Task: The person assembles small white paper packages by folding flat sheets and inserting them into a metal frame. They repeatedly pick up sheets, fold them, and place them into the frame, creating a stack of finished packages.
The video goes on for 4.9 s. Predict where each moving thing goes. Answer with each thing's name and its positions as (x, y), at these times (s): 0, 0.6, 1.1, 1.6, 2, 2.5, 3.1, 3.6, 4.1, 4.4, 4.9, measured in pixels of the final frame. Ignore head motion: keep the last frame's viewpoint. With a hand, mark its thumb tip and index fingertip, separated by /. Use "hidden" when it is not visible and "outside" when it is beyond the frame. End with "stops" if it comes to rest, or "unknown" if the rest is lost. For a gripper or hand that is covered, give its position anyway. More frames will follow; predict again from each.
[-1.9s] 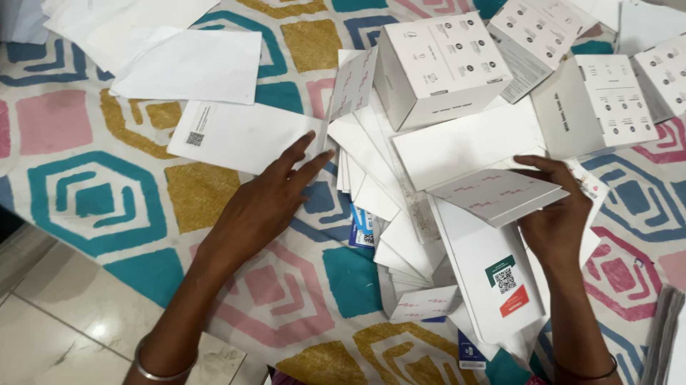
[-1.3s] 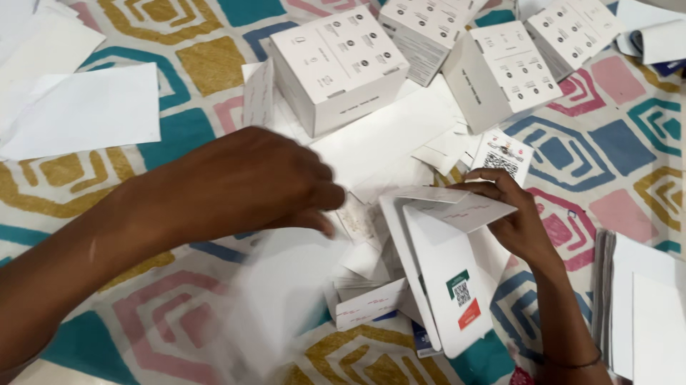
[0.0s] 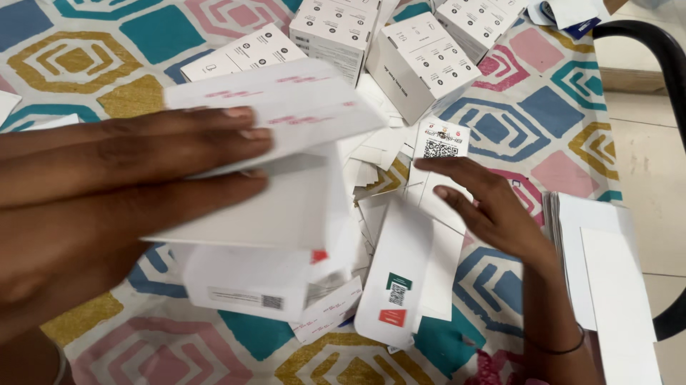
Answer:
white folded stand with small black QR code: (249, 255) (399, 164) (444, 233) (514, 241) (531, 256) (471, 243) hidden hidden hidden hidden hidden
white folded stand with green-red QR sticker: (338, 198) (590, 161) (509, 225) (575, 233) (593, 257) (522, 234) (523, 220) (533, 203) (537, 205) (525, 221) (525, 221)
white folded stand with green-red QR sticker: (397, 269) (397, 269) (397, 269) (397, 269) (397, 269) (397, 269) (397, 269) (397, 269) (397, 269) (397, 269) (422, 246)
left hand: (197, 212)/(261, 160) (380, 74)/(428, 25) (540, 143)/(568, 119) (535, 179)/(551, 151) (479, 202)/(504, 174) (439, 192)/(436, 188) (485, 193)/(492, 168) (500, 173)/(500, 156) (484, 175)/(503, 134) (405, 216)/(421, 189) (358, 330)/(378, 274)
right hand: (437, 193)/(418, 163) (601, 180)/(623, 131) (511, 211)/(516, 193) (581, 222)/(613, 196) (603, 249)/(642, 221) (532, 227)/(544, 202) (469, 268)/(505, 224) (488, 239)/(513, 211) (491, 241)/(517, 211) (463, 250)/(488, 213) (433, 231)/(430, 207)

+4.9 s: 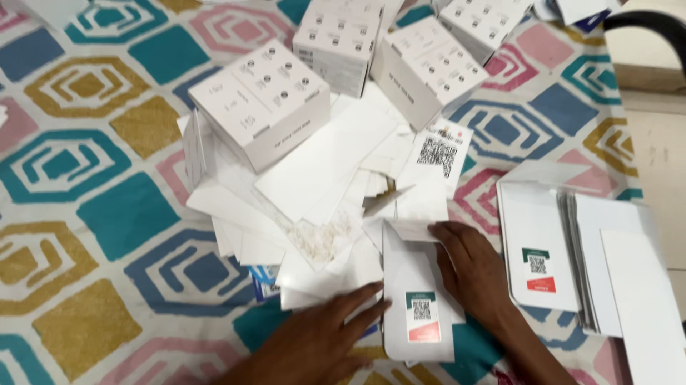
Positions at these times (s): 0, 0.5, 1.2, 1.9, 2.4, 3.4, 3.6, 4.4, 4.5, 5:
white folded stand with green-red QR sticker: (418, 291) (416, 306) (524, 272) (544, 254) (546, 244) (535, 233) (530, 243) stops
white folded stand with green-red QR sticker: (334, 335) (334, 335) (340, 336) (386, 350) (382, 344) (382, 344) (382, 344) outside (442, 380) (486, 298)
left hand: (370, 367)/(386, 304) (328, 323)/(341, 274) (326, 359)/(337, 322) outside/(459, 379) (483, 202)/(493, 140) (487, 187)/(495, 157) (491, 202)/(496, 148) outside/(525, 352) (478, 364)/(486, 316) (477, 223)/(484, 215)
right hand: (440, 252)/(433, 227) (453, 261)/(436, 239) (538, 219)/(541, 211) (579, 218)/(571, 200) (585, 202)/(590, 203) (476, 329)/(458, 302) (467, 353)/(429, 317) (496, 332)/(517, 349) (517, 330)/(526, 351) (556, 275)/(563, 236)

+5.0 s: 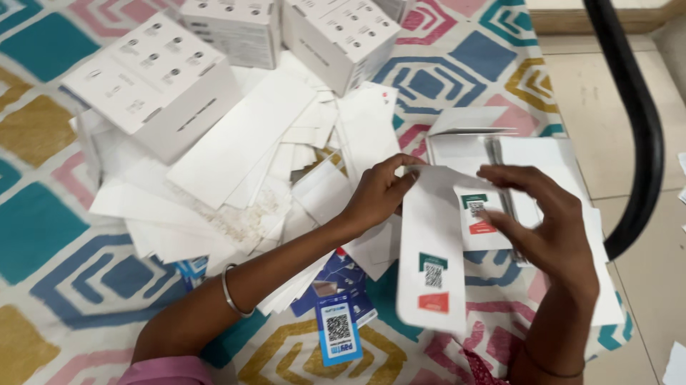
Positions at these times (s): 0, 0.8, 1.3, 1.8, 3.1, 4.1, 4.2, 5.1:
white folded stand with green-red QR sticker: (433, 248) (467, 187) (470, 183) (469, 180) (457, 193) stops
white folded stand with green-red QR sticker: (88, 152) (88, 152) (88, 152) (88, 152) (88, 152) (114, 216) (109, 234) (429, 215)
left hand: (416, 175)/(423, 166) (423, 146)/(426, 111) (432, 134)/(435, 114) (433, 129)/(433, 112) (411, 198)/(414, 150) (161, 238)/(66, 188) (154, 259)/(48, 209) (392, 218)/(435, 114)
right hand: (482, 214)/(488, 175) (494, 135)/(496, 128) (491, 130)/(496, 121) (487, 127)/(487, 113) (426, 161)/(424, 138) (318, 253)/(312, 234) (329, 255)/(322, 234) (425, 303)/(429, 216)

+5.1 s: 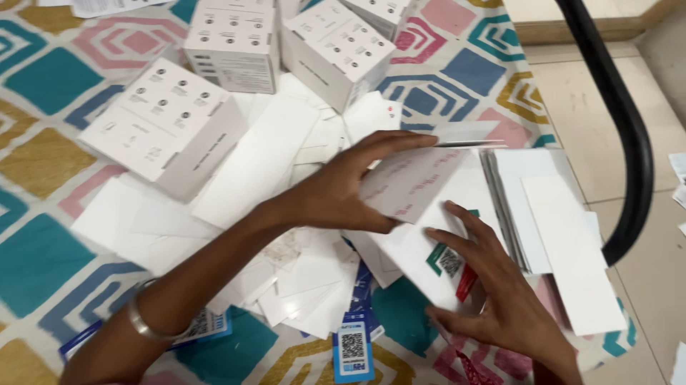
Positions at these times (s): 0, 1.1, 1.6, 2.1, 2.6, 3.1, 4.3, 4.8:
white folded stand with green-red QR sticker: (431, 235) (455, 190) (453, 189) (454, 190) (453, 189) (453, 189) (457, 197) (457, 197)
plain white folded stand: hidden hidden hidden hidden hidden hidden (347, 201) (339, 216)
left hand: (395, 239)/(432, 138) (411, 141)/(416, 140) (411, 141)/(414, 140) (411, 135)/(412, 138) (412, 138)/(415, 138) (413, 145)/(414, 139) (353, 258)/(351, 218) (301, 212)/(313, 203)
right hand: (431, 320)/(431, 234) (434, 230)/(466, 200) (434, 227)/(462, 193) (434, 228)/(461, 194) (433, 228)/(461, 194) (432, 229)/(460, 194) (362, 218)/(376, 163) (360, 223)/(365, 181)

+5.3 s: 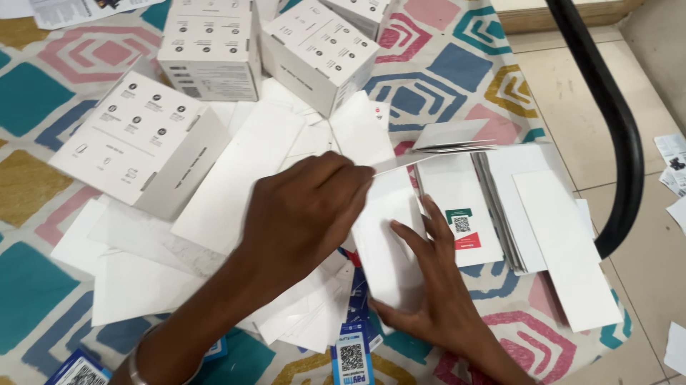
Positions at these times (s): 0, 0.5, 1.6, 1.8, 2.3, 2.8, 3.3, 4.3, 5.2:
plain white folded stand: (388, 235) (464, 212) (449, 230) (449, 230) (449, 230) (449, 230) (449, 230) (449, 230) (463, 221)
white folded stand with green-red QR sticker: hidden hidden hidden hidden (75, 120) (75, 120) (118, 123) (351, 240) (534, 268)
white cardboard box with printed icons: (139, 141) (139, 141) (139, 141) (139, 141) (144, 155) (337, 48) (329, 53) stops
left hand: (360, 197)/(365, 179) (414, 174)/(413, 136) (137, 304)/(54, 278) (124, 303)/outside (185, 214)/(72, 156) (337, 113)/(285, 22) (116, 122)/(111, 117) (280, 241)/(297, 201) (428, 170)/(423, 169)
right hand: (369, 307)/(390, 223) (443, 267)/(459, 222) (342, 197)/(362, 151) (404, 159)/(394, 129) (298, 286)/(287, 249) (304, 285)/(291, 251) (302, 290)/(288, 255) (405, 259)/(401, 204) (503, 318)/(537, 284)

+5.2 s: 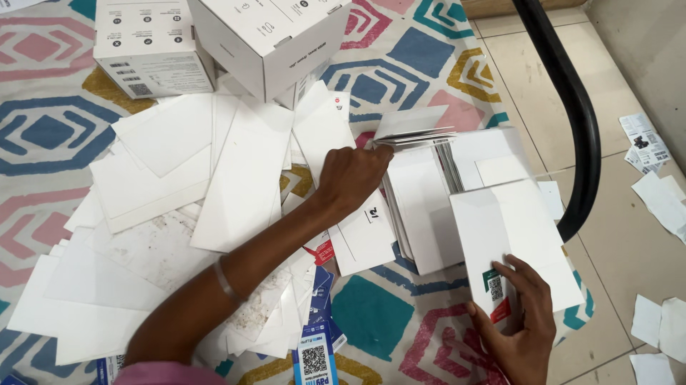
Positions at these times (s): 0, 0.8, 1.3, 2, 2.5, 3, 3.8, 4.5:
white folded stand with green-red QR sticker: hidden hidden (395, 201) (422, 196) hidden hidden (432, 111) (421, 198)
plain white folded stand: (423, 209) (300, 252) (335, 276) (343, 248) stops
white folded stand with green-red QR sticker: (488, 251) (404, 200) (435, 222) (485, 211) (462, 214) (413, 217) (398, 234) hidden
left hand: (384, 158)/(380, 158) (270, 196)/(278, 181) (295, 210)/(297, 200) (397, 143)/(399, 142) unknown
right hand: (466, 304)/(496, 267) (397, 247)/(429, 215) (431, 259)/(465, 224) (465, 256)/(505, 227) (442, 249)/(473, 219) (395, 223)/(426, 189) (397, 222)/(415, 206) (443, 252)/(468, 223)

